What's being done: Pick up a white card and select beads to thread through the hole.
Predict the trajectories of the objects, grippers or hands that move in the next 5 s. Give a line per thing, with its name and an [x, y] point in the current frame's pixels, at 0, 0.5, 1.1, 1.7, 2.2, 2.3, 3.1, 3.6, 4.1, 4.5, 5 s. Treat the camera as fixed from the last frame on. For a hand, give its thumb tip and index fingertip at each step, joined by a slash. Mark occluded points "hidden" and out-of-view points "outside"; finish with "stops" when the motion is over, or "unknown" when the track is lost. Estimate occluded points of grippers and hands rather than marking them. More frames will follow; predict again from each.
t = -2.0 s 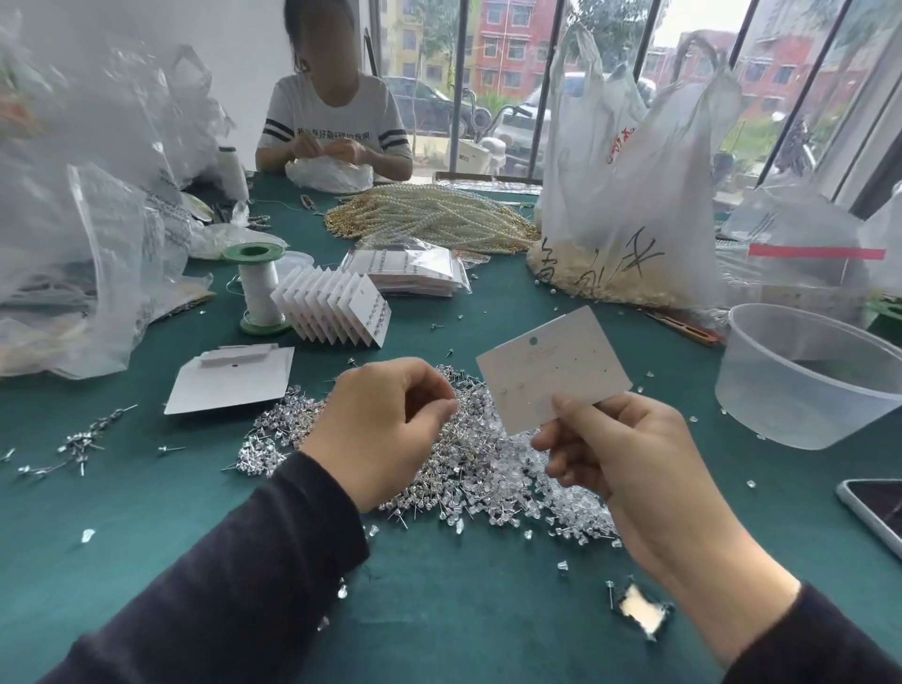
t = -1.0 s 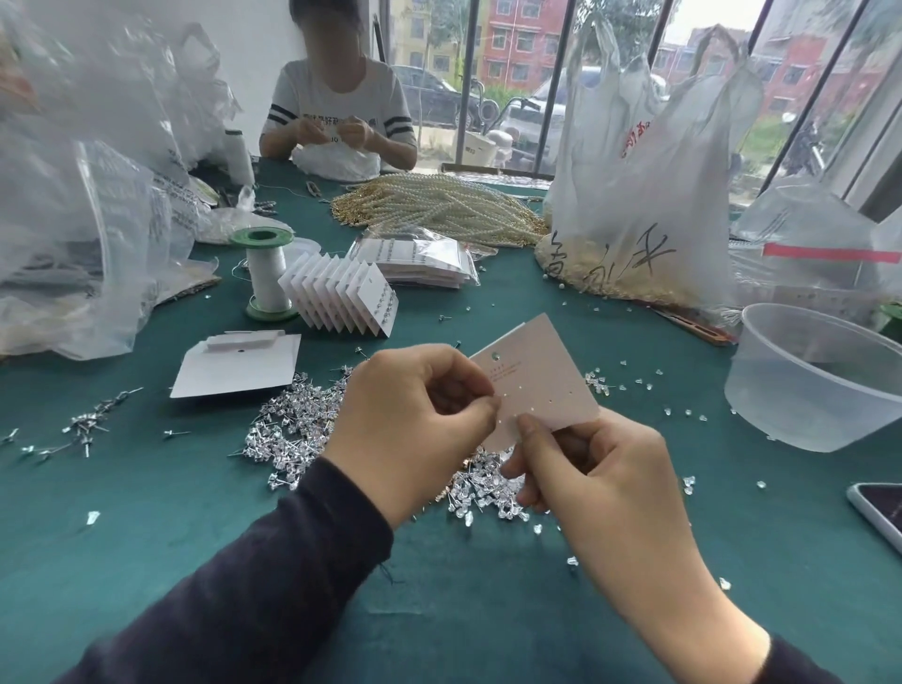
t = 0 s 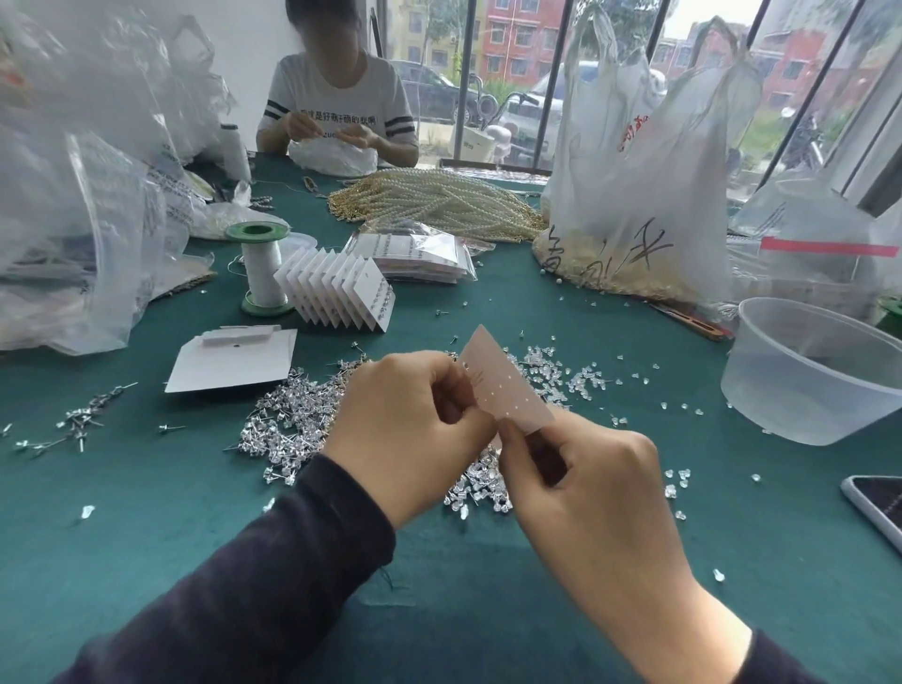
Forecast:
white earring display card: [500, 384] [526, 374] [528, 374] [527, 377] [544, 380] [538, 383] [501, 393] [461, 367] [455, 374] [471, 388] [483, 386]
left hand: [488, 410]/[475, 421] [500, 396]/[503, 384] [506, 385]/[510, 380] [507, 380]/[510, 378] [539, 418]/[528, 372] [522, 418]/[526, 377] [502, 403]/[510, 410] [466, 366]/[471, 383] [454, 370]/[464, 387] [473, 385]/[482, 400] [489, 389]/[500, 409]
right hand: [501, 425]/[534, 474] [516, 406]/[518, 451] [514, 407]/[511, 455] [510, 407]/[504, 455] [536, 388]/[534, 431] [521, 387]/[511, 433] [510, 411]/[509, 415] [650, 398]/[631, 397] [629, 413]/[616, 422] [572, 382]/[570, 383] [499, 396]/[495, 401]

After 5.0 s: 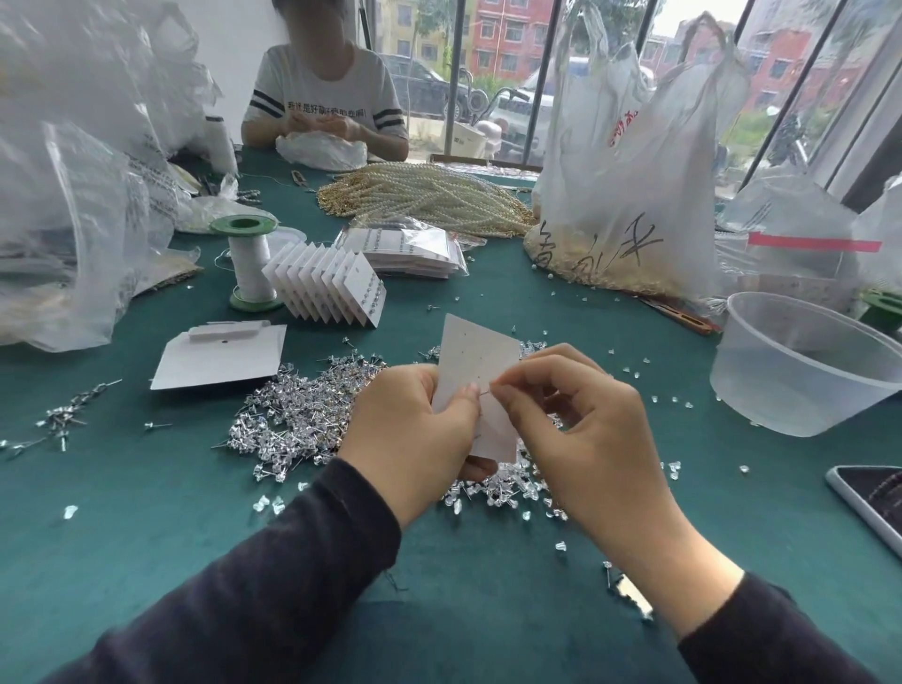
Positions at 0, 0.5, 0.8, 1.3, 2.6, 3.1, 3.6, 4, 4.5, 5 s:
white earring display card: [476, 381] [481, 385] [476, 386] [484, 381] [528, 385] stops
left hand: [482, 384]/[493, 404] [476, 386]/[486, 413] [472, 383]/[488, 416] [479, 377]/[473, 422] [473, 372]/[471, 357] [469, 389]/[448, 389] [429, 396]/[422, 377] [432, 359]/[410, 399] [406, 376]/[402, 386] [448, 402]/[445, 398]
right hand: [492, 391]/[488, 396] [485, 403]/[479, 408] [477, 407]/[476, 412] [487, 407]/[484, 415] [538, 383]/[488, 358] [543, 378]/[497, 357] [548, 389]/[505, 361] [550, 385]/[505, 360] [544, 388]/[505, 365] [540, 389]/[503, 371]

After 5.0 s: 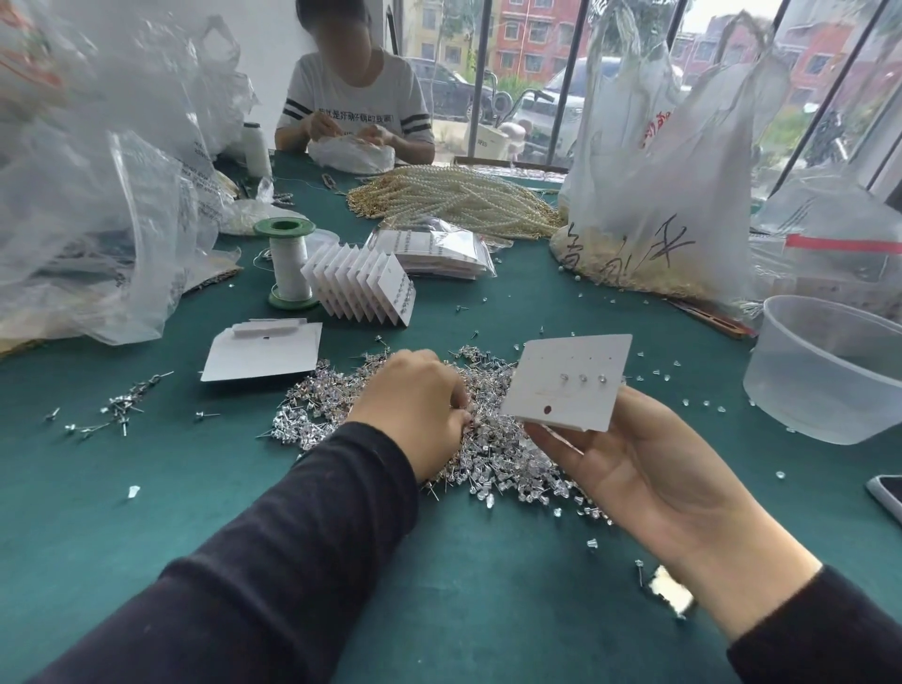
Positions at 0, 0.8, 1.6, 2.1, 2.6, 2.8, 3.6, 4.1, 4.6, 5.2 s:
white earring display card: [567, 381] [565, 382] [504, 328] [383, 293] [406, 302] [416, 307] [468, 359] [484, 372] [520, 390] [518, 393]
left hand: [479, 399]/[475, 395] [536, 358]/[541, 345] [495, 333]/[508, 355] [380, 293]/[385, 294] [421, 322]/[414, 312] [425, 325]/[418, 315] [471, 374]/[459, 368] [483, 388]/[475, 382] [516, 407]/[534, 412] [515, 407]/[534, 412]
right hand: [575, 387]/[538, 368] [572, 389]/[535, 356] [618, 402]/[599, 382] [643, 435]/[637, 451] [636, 410]/[627, 418] [643, 404]/[628, 408] [668, 416]/[634, 398] [624, 393]/[612, 391] [526, 402]/[523, 401] [518, 408]/[515, 405]

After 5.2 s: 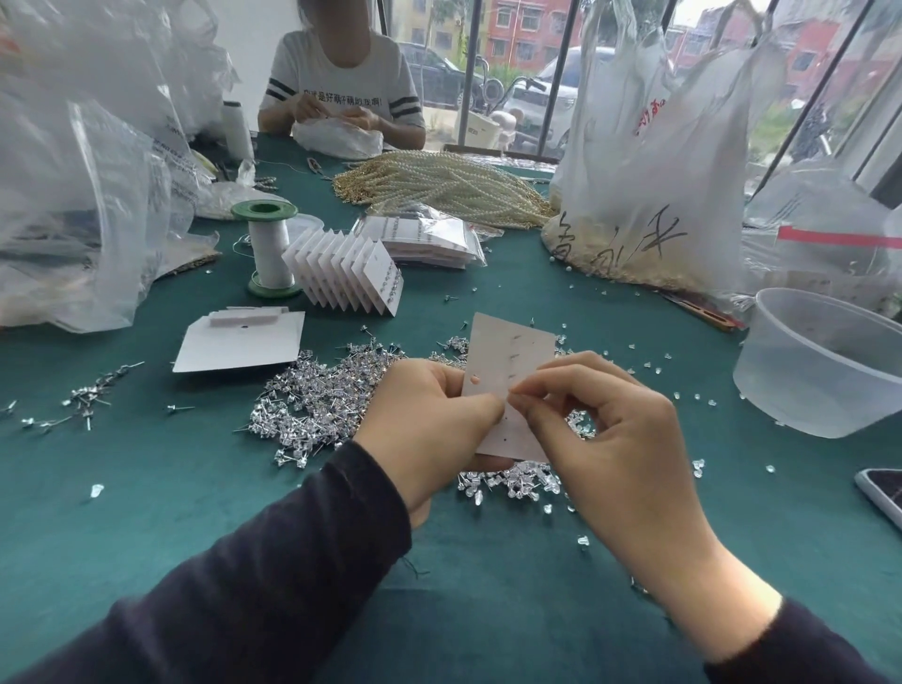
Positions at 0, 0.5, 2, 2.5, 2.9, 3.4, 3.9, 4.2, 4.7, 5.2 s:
white earring display card: [509, 386] [505, 393] [606, 346] [601, 355] [585, 366] [560, 383] [562, 381] [538, 364] [523, 384] [525, 380]
left hand: [506, 401]/[525, 406] [504, 409]/[529, 413] [472, 435]/[472, 408] [486, 391]/[470, 400] [521, 390]/[524, 375] [544, 403]/[554, 394] [582, 407]/[567, 389] [557, 376]/[558, 385] [528, 382]/[531, 407] [519, 401]/[524, 428]
right hand: [508, 402]/[505, 399] [508, 407]/[503, 408] [603, 346]/[606, 348] [596, 358]/[569, 338] [594, 367]/[542, 343] [555, 397]/[503, 372] [531, 404]/[519, 387] [533, 386]/[535, 383] [524, 392]/[519, 386] [530, 397]/[529, 392]

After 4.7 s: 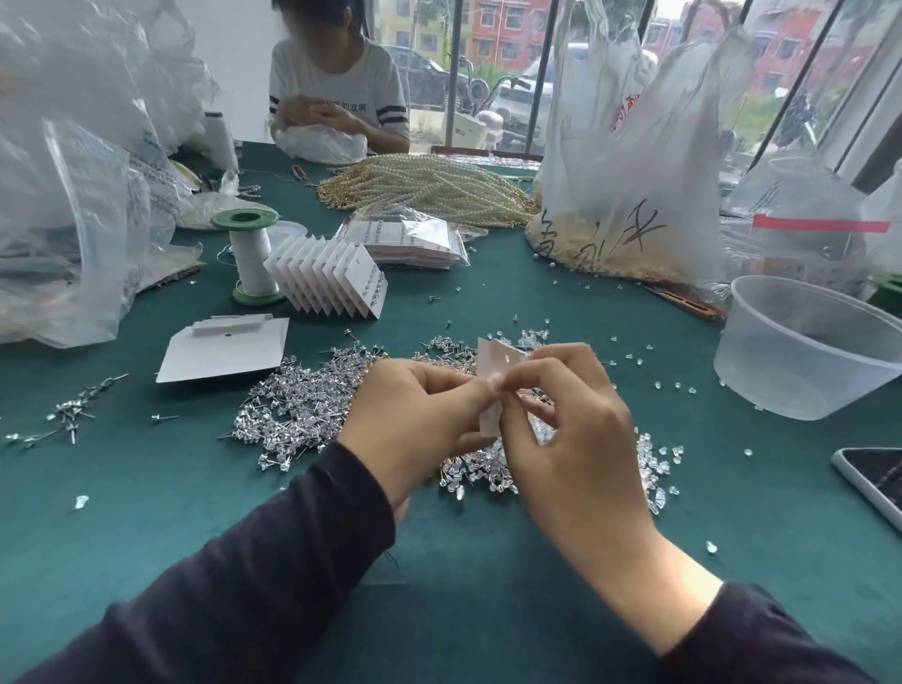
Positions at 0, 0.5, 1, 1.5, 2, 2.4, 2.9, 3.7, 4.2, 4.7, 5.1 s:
white earring display card: [499, 381] [501, 376] [472, 357] [492, 375] [510, 379] [499, 381] [499, 385] [507, 373] [602, 339] [584, 344] [524, 378]
left hand: [504, 378]/[508, 402] [497, 398]/[500, 424] [449, 357]/[456, 388] [459, 368]/[475, 404] [484, 384]/[480, 416] [493, 391]/[494, 435] [500, 403]/[493, 458] [516, 376]/[510, 438] [485, 410]/[488, 396] [477, 387]/[485, 385] [523, 352]/[533, 338]
right hand: [501, 388]/[496, 382] [506, 392]/[506, 388] [640, 348]/[629, 341] [632, 424]/[631, 437] [586, 352]/[590, 350] [505, 384]/[503, 388] [497, 400]/[492, 405] [511, 387]/[510, 391] [606, 327]/[605, 327] [598, 337]/[598, 334] [535, 379]/[495, 354]

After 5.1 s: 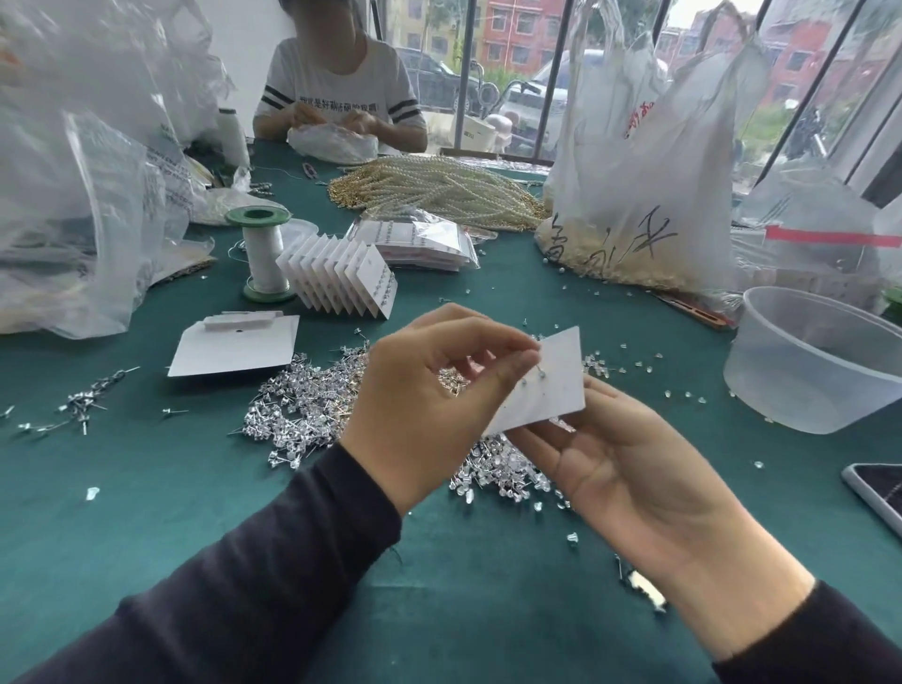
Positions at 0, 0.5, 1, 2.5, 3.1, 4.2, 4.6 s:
white earring display card: [537, 382] [524, 394] [527, 400] [474, 408] [479, 433] [489, 450] [490, 455]
left hand: [538, 356]/[549, 343] [542, 369]/[554, 359] [543, 376]/[554, 368] [482, 343]/[489, 369] [487, 366]/[489, 381] [499, 377]/[504, 408] [498, 380]/[502, 407]
right hand: [549, 383]/[507, 357] [523, 400]/[474, 383] [518, 406]/[474, 388] [660, 391]/[651, 387] [576, 361]/[559, 350] [504, 380]/[501, 379] [500, 385]/[493, 387]

